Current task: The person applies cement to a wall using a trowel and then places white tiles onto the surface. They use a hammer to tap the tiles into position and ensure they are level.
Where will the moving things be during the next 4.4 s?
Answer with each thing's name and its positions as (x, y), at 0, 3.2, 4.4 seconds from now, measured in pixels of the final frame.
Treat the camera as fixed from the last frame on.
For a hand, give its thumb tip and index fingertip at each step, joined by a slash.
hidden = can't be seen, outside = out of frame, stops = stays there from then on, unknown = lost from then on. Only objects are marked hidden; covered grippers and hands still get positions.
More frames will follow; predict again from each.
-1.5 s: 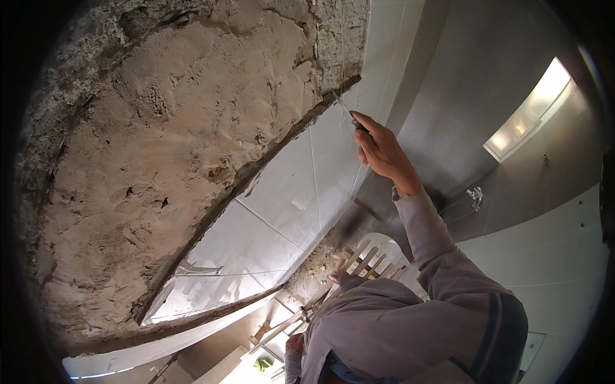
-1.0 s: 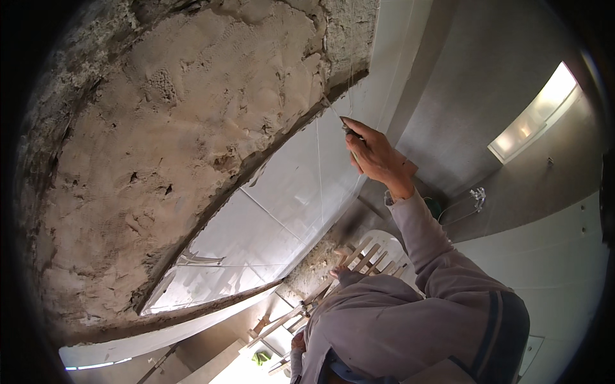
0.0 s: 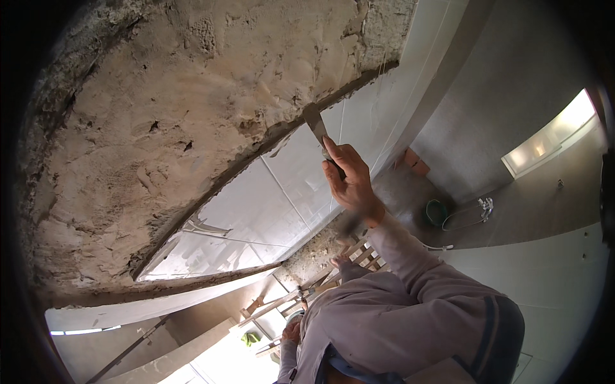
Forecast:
putty knife with green and black handle: (325, 146) (304, 173) (281, 208)
right hand: (326, 163)/(327, 134) (315, 188)/(302, 167) (285, 220)/(283, 210)

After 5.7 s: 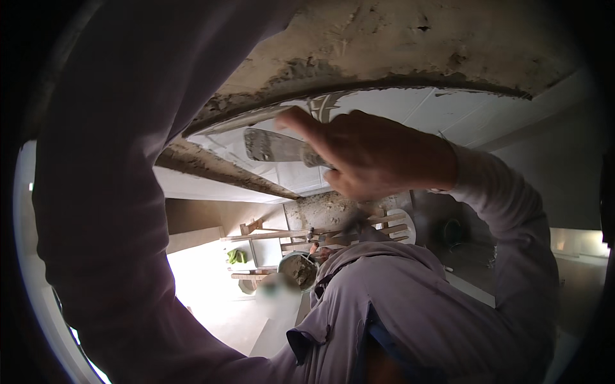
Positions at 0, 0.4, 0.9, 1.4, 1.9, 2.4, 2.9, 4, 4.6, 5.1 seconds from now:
putty knife with green and black handle: (293, 151) (193, 161) (218, 129) (373, 94) (459, 91) (498, 95) (529, 107) (526, 113) (528, 122) (525, 122)
right hand: (328, 176)/(307, 143) (239, 160)/(243, 151) (263, 118)/(267, 107) (420, 94)/(442, 84) (489, 100)/(463, 90) (516, 103)/(497, 90) (547, 124)/(539, 107) (525, 125)/(526, 113) (534, 138)/(532, 124) (530, 136)/(528, 123)

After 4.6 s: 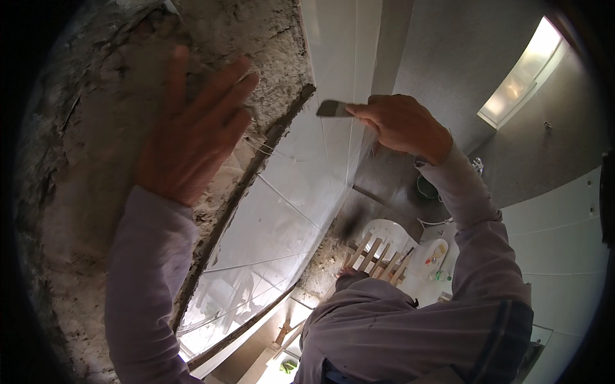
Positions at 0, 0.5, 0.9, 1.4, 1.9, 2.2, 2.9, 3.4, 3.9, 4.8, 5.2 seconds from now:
putty knife with green and black handle: (344, 110) (341, 115) (329, 101) (324, 111) (312, 132) (326, 122) (385, 110) (341, 101) (337, 99) (318, 123) (305, 136)
thin white string: (265, 148) (265, 148) (265, 148) (265, 148) (262, 156) (259, 157) (323, 107) (322, 97) (319, 92) (297, 94) (288, 111)
left hand: (229, 119)/(232, 121) (229, 124)/(234, 123) (228, 123)/(236, 120) (228, 122)/(234, 123) (227, 129)/(230, 128) (227, 130)/(229, 129) (269, 64)/(281, 56) (284, 10)/(284, 6) (287, 12)/(282, 14) (265, 22)/outside (167, 207)/(192, 177)
right hand: (367, 116)/(351, 106) (360, 122)/(346, 112) (352, 114)/(337, 106) (347, 126)/(329, 111) (335, 150)/(316, 134) (353, 140)/(334, 127) (398, 130)/(378, 125) (353, 112)/(353, 105) (350, 108)/(348, 101) (331, 135)/(331, 129) (321, 146)/(320, 140)

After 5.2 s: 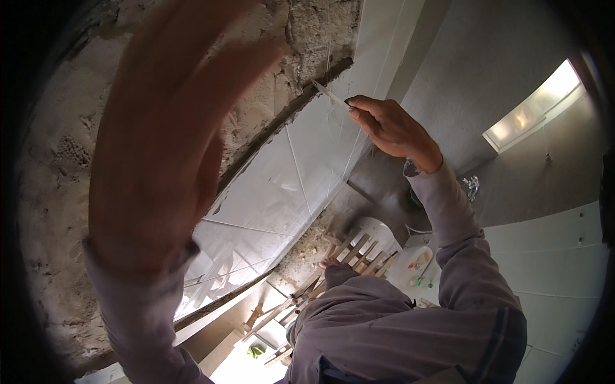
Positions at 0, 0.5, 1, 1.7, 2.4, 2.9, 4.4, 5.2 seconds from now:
putty knife with green and black handle: (339, 101) (335, 111) (316, 136) (311, 149) (243, 221) (218, 242) (167, 333) (198, 328)
left hand: (227, 87)/(272, 63) (269, 336)/(272, 327) (284, 361)/(284, 357) (285, 360)/(284, 356) (295, 362)/(294, 359) (299, 364)/(297, 361) (317, 366)/(315, 362) (347, 353)/(346, 349)
right hand: (353, 112)/(352, 109) (346, 122)/(344, 119) (326, 148)/(324, 142) (318, 164)/(319, 154) (258, 237)/(254, 223) (233, 256)/(229, 241) (177, 342)/(164, 328) (198, 332)/(201, 331)

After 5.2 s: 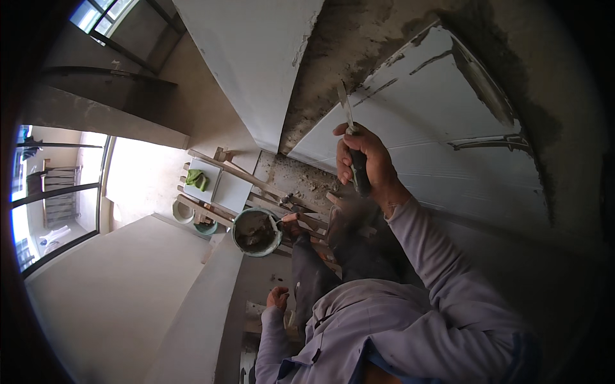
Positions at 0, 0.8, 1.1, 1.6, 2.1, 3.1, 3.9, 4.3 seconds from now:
putty knife with green and black handle: (352, 134) (335, 146) (363, 124) (348, 147) (334, 141) (370, 160) (350, 126) (329, 138)
left hand: (286, 294)/(285, 290) (274, 290)/(276, 283) (280, 288)/(283, 283) (276, 288)/(280, 281) (273, 287)/(278, 281) (276, 280)/(278, 278) (273, 278)/(273, 274) (270, 281)/(269, 277)
right hand: (348, 137)/(339, 137) (327, 140)/(328, 149) (356, 136)/(350, 131) (341, 146)/(342, 151) (334, 122)/(330, 141) (374, 161)/(356, 167) (337, 123)/(340, 142) (319, 127)/(318, 150)

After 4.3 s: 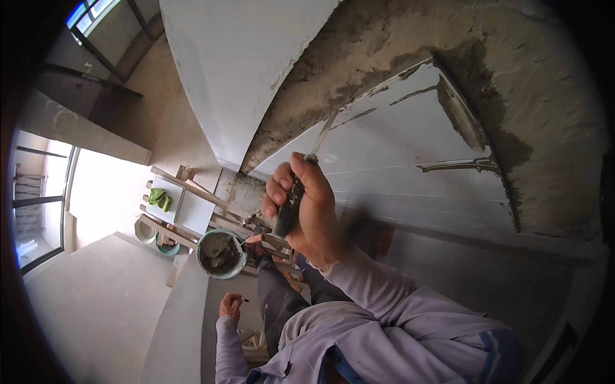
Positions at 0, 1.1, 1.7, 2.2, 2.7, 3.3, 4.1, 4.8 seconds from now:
putty knife with green and black handle: (308, 163) (382, 169) (411, 135) (443, 199) (497, 130) (449, 241) (244, 218) (215, 214)
left hand: (240, 301)/(238, 297) (230, 297)/(230, 293) (235, 286)/(233, 281) (233, 267)/(231, 262) (242, 284)/(241, 281) (249, 265)/(248, 262) (306, 289)/(293, 280) (300, 294)/(290, 285)
right hand: (299, 152)/(296, 175) (376, 187)/(363, 172) (406, 147)/(384, 142) (441, 223)/(447, 200) (500, 141)/(491, 118) (447, 246)/(440, 226) (249, 217)/(247, 216) (221, 217)/(222, 214)

